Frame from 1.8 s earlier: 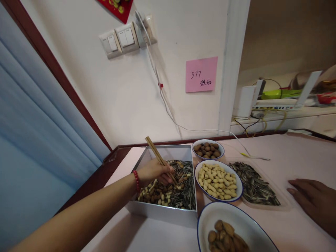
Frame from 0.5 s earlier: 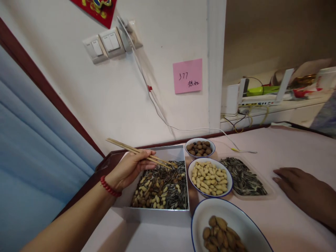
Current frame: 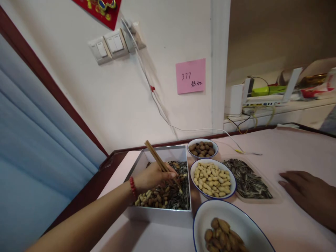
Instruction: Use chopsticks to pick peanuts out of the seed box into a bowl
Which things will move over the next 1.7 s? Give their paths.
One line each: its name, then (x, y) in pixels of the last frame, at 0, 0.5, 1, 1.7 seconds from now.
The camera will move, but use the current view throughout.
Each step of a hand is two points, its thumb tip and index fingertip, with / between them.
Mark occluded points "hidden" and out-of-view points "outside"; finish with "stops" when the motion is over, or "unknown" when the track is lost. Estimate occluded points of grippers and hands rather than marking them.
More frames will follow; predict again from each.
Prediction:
pair of wooden chopsticks: (164, 166) (162, 164) (150, 143) (135, 143)
pale peanut: (181, 191) (178, 187) (184, 161) hidden
left hand: (179, 175)/(177, 177) (177, 170)/(174, 173) (166, 144)/(169, 147) (162, 144)/(164, 145)

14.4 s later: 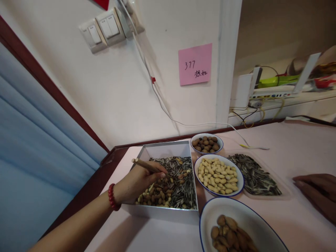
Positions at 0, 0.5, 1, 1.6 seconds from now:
pair of wooden chopsticks: (150, 168) (152, 162) (140, 155) (166, 142)
pale peanut: hidden hidden (174, 175) (206, 165)
left hand: (166, 174)/(169, 175) (169, 168)/(167, 173) (154, 154)/(155, 157) (187, 144)/(184, 147)

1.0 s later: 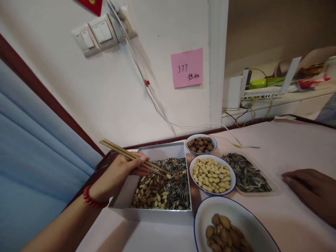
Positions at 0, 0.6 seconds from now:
pair of wooden chopsticks: (134, 158) (160, 145)
pale peanut: (169, 176) (199, 166)
left hand: (149, 156)/(150, 160) (179, 146)/(178, 149)

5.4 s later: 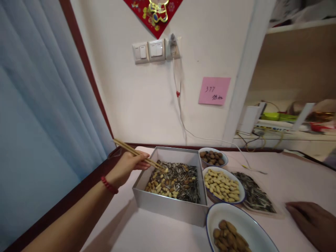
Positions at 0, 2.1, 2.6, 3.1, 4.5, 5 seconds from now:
pair of wooden chopsticks: (140, 155) hidden (157, 162) (146, 152) (154, 156) (155, 159)

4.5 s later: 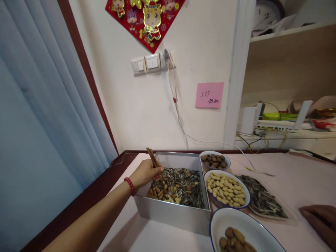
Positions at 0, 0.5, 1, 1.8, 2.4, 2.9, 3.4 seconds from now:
pair of wooden chopsticks: (154, 162) (156, 164) (155, 162) (154, 163) (154, 162) (154, 162) (148, 153)
left hand: (165, 169)/(163, 171) (165, 169)/(163, 172) (167, 169)/(164, 172) (166, 169)/(163, 172) (168, 170)/(164, 171) (167, 170)/(163, 171) (164, 157)/(161, 158)

